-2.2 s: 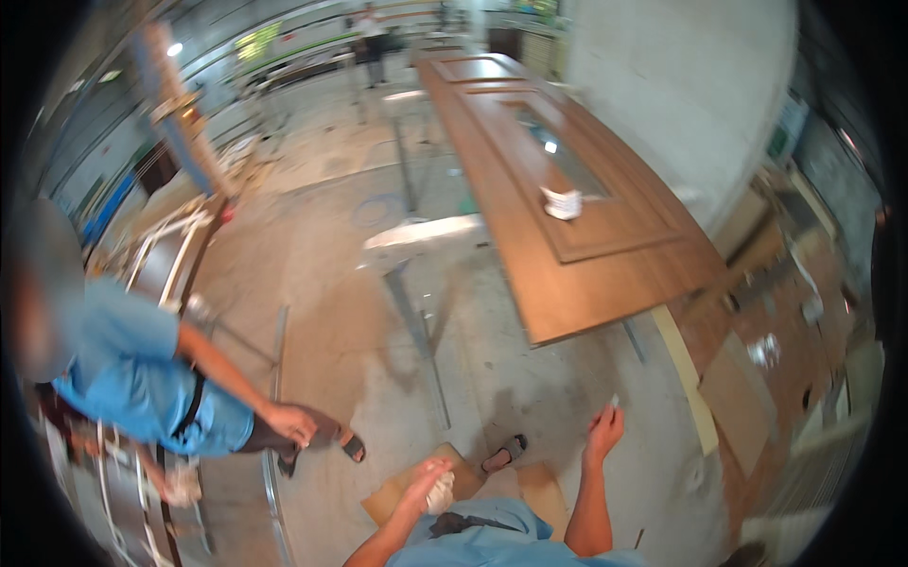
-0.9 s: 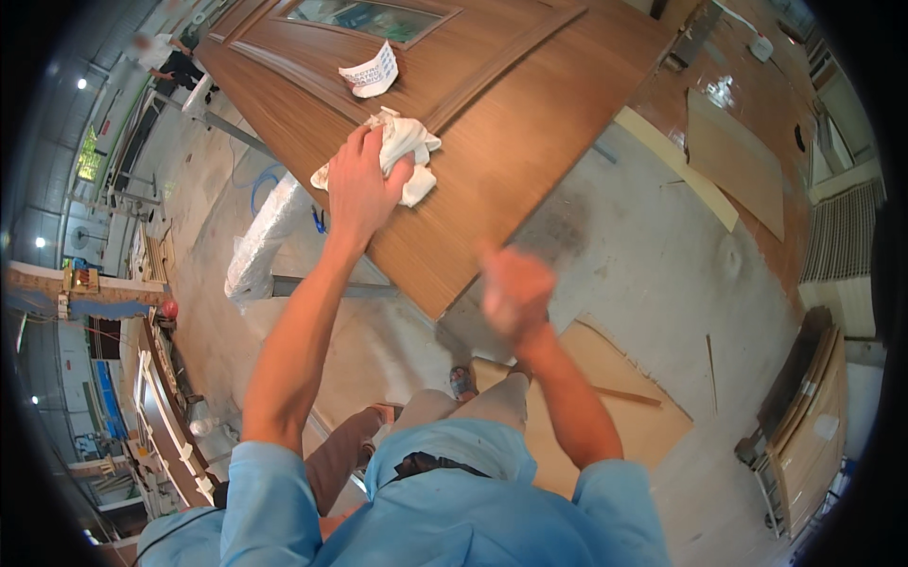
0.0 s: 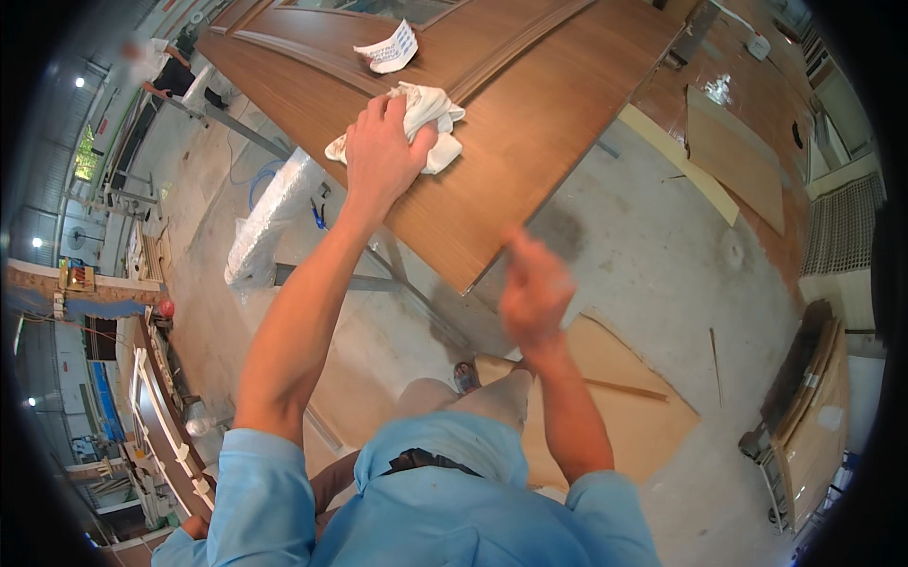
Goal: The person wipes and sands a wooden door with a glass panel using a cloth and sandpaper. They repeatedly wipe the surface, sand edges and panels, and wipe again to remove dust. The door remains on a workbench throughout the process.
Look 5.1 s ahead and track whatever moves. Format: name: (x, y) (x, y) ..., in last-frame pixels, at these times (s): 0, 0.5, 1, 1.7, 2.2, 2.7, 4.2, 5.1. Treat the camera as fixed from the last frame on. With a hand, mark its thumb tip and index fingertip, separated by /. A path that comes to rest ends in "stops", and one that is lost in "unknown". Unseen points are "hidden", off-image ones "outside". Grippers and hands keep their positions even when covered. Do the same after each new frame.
white wiping cloth: (420, 125) (426, 120) (429, 121) (469, 452) (539, 446) (483, 446) (540, 394) (537, 343)
small metal scraper blade: (534, 204) (530, 226) (503, 248) hidden hidden hidden hidden hidden
left hand: (430, 127)/(406, 102) (434, 126)/(410, 99) (435, 125)/(415, 102) (458, 447)/(455, 450) (525, 442)/(529, 438) (470, 448)/(473, 445) (532, 403)/(527, 401) (512, 336)/(504, 337)
right hand: (499, 271)/(488, 244) (507, 269)/(496, 242) (504, 284)/(489, 250) (442, 222)/(425, 230) (416, 194)/(407, 202) (400, 178)/(385, 190) (443, 236)/(435, 247) (563, 289)/(545, 310)

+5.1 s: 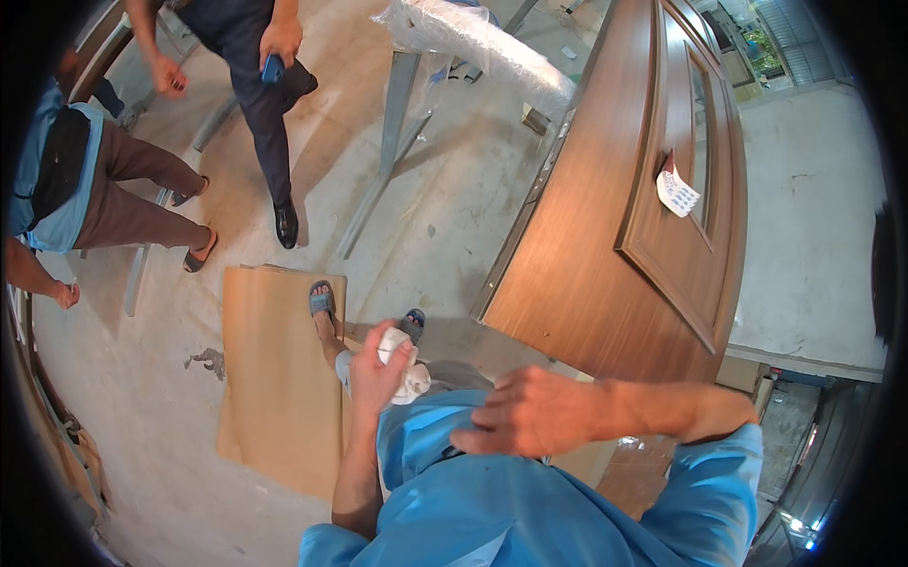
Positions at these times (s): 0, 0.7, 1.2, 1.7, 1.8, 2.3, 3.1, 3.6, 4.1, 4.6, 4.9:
white wiping cloth: (403, 369) (469, 361) (339, 316) (396, 201) (383, 163) (530, 113) (633, 265) stops
red sandpaper sheet with white printed back: (675, 189) (675, 182) (673, 163) (472, 191) (472, 154) (517, 390) (390, 383) (465, 306) (463, 297) (456, 333) (508, 339)
small metal scraper blade: hidden hidden hidden hidden (528, 221) (532, 455) hidden hidden hidden hidden hidden
left hand: (403, 342)/(396, 331) (455, 318)/(450, 312) (291, 274)/(326, 271) (409, 190)/(441, 166) (419, 146)/(442, 142) (603, 133)/(639, 128) (612, 273)/(632, 293) (624, 273)/(640, 293) (627, 270)/(642, 290) unknown
right hand: (504, 411)/(481, 402) (668, 208)/(671, 201) (678, 167)/(675, 175) (533, 241)/(526, 243) (499, 219)/(498, 195) (472, 402)/(533, 386) (372, 347)/(386, 372) (452, 261)/(485, 308) (464, 255)/(485, 297) (422, 303)/(468, 329) (461, 324)/(514, 331)

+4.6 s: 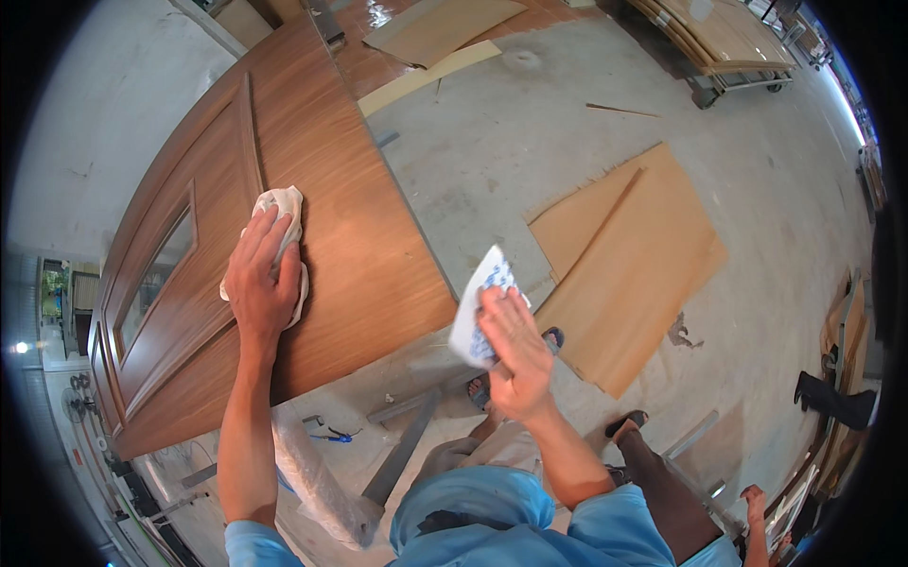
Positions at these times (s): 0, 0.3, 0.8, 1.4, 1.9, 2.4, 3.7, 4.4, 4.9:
white wiping cloth: (275, 244) (274, 245) (274, 245) (273, 251) (276, 257) (267, 258) hidden (663, 294) (609, 310)
red sandpaper sheet with white printed back: (487, 305) (445, 266) (427, 246) (449, 296) (357, 128) (305, 29) hidden (440, 306) (340, 91)
right hand: (496, 346)/(477, 312) (477, 309)/(437, 280) (460, 275)/(413, 253) (472, 320)/(441, 310) (378, 156)/(344, 130) (324, 42)/(301, 29) (337, 90)/(310, 88) (477, 308)/(447, 324) (365, 104)/(336, 94)

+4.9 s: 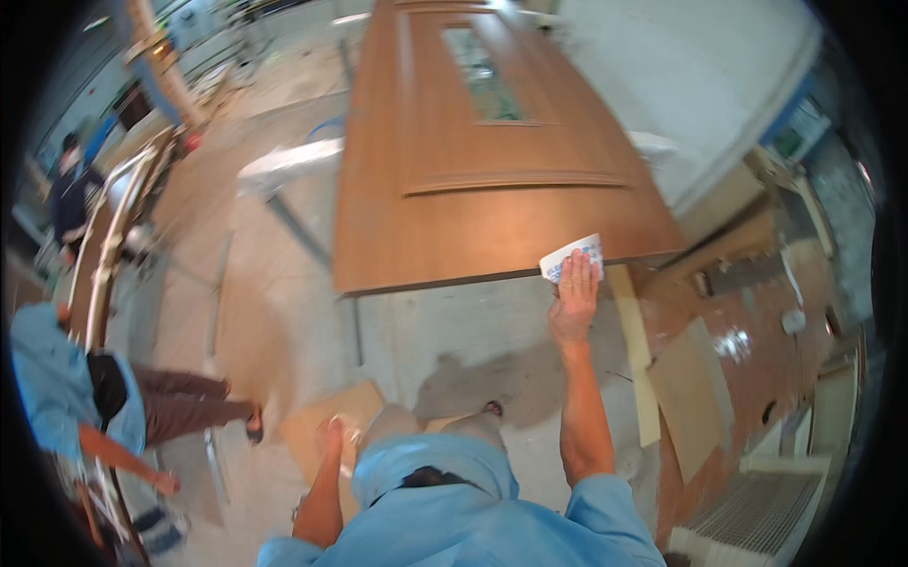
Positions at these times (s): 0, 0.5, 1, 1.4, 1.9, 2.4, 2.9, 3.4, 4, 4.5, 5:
white wiping cloth: (340, 434) (379, 455) (360, 448) (301, 450) (316, 444) (332, 317) (295, 230) (610, 234) (624, 239) (613, 122) (675, 262)
red sandpaper sheet with white printed back: (572, 261) (702, 255) (460, 272) (300, 289) (354, 301) (431, 389) (548, 376) (660, 384) (698, 343) (721, 282) (678, 206)
left hand: (335, 421)/(336, 425) (381, 450)/(375, 455) (360, 448)/(356, 444) (295, 444)/(294, 442) (311, 437)/(311, 435) (331, 323)/(320, 305) (287, 195)/(292, 193) (618, 272)/(632, 243) (605, 276)/(640, 263) (627, 142)/(621, 133) (667, 255)/(657, 254)
right hand: (557, 281)/(566, 256) (688, 270)/(701, 250) (452, 296)/(450, 269) (305, 318)/(292, 297) (369, 323)/(349, 304) (437, 411)/(424, 399) (548, 405)/(542, 379) (645, 402)/(653, 375) (690, 350)/(692, 344) (717, 288)/(716, 284) (686, 213)/(678, 207)

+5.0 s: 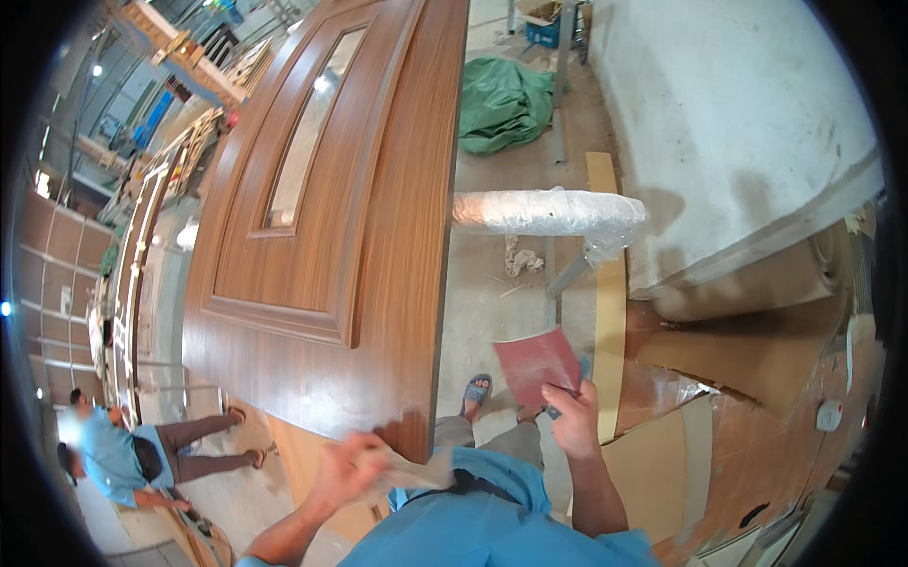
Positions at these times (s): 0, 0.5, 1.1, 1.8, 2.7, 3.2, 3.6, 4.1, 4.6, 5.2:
white wiping cloth: (404, 468) (387, 411) (405, 146) hidden (371, 432) (372, 462) (377, 438) (370, 419) (349, 399) (350, 386)
red sandpaper sheet with white printed back: (538, 367) (539, 312) (626, 351) (472, 444) (277, 421) (278, 448) (282, 411) (276, 383) (252, 377) (256, 378)
small metal scraper blade: (583, 369) hidden hidden hidden (449, 147) (460, 85) (450, 115) (436, 164) (432, 330) (434, 525)
left hand: (384, 458)/(380, 446) (432, 432)/(435, 403) (448, 159)/(439, 135) (478, 474)/(467, 454) (282, 417)/(278, 431) (291, 444)/(291, 449) (290, 416)/(303, 424) (293, 391)/(292, 391) (260, 381)/(275, 387) (258, 380)/(277, 379)
right hand: (543, 386)/(539, 368) (544, 346)/(535, 314) (619, 364)/(614, 350) (496, 422)/(473, 420) (458, 150)/(449, 139) (466, 91)/(458, 85) (449, 258)/(427, 245) (447, 177)/(438, 167) (435, 401)/(416, 394) (444, 516)/(430, 515)

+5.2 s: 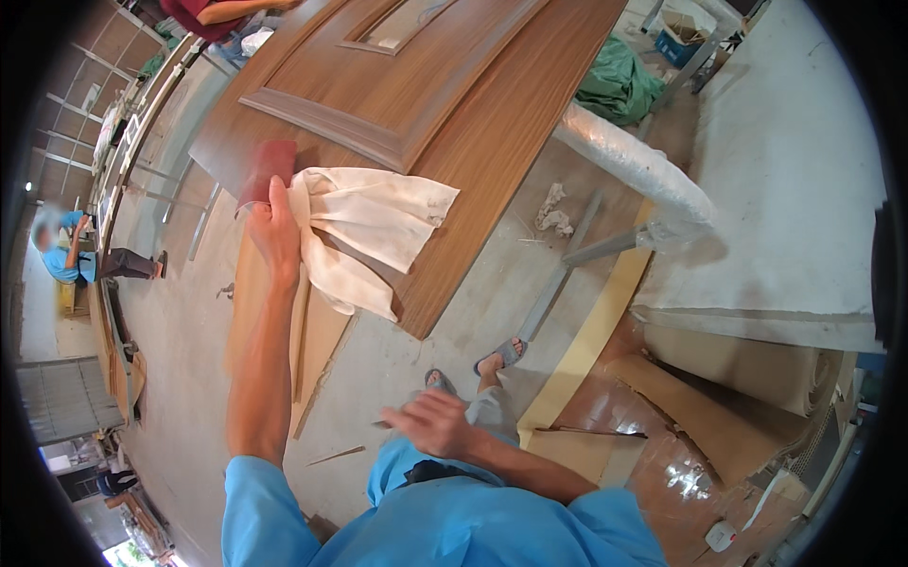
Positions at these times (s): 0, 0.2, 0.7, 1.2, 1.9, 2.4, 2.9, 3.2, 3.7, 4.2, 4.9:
white wiping cloth: (366, 227) (374, 234) (409, 445) (410, 207) (384, 365) (520, 145) (604, 55) (631, 5) (605, 28) (707, 134) (654, 171)
red sandpaper sheet with white printed back: (270, 173) (349, 308) (561, 377) (668, 351) (655, 338) (721, 280) (751, 193) (729, 137) (716, 86) (660, 98) (608, 145)
small metal scraper blade: (383, 424) (473, 389) hidden hidden (684, 358) (751, 305) (781, 215) (755, 148) (739, 96) (687, 83) hidden
left hand: (272, 173)/(290, 185) (354, 351)/(348, 296) (425, 459)/(407, 445) (441, 296)/(464, 267) (385, 399)/(405, 384) (485, 239)/(504, 202) (593, 60)/(604, 34) (620, 8)/outside (591, 21)/(586, 16) (684, 115)/(670, 110) (630, 156)/(617, 148)
right hand: (398, 418)/(385, 410) (482, 386)/(478, 363) (576, 396)/(586, 380) (682, 366)/(681, 361) (674, 348)/(677, 348) (736, 292)/(740, 293) (767, 206)/(766, 201) (745, 139)/(744, 138) (729, 93)/(727, 92) (683, 78)/(676, 91) (626, 4)/outside

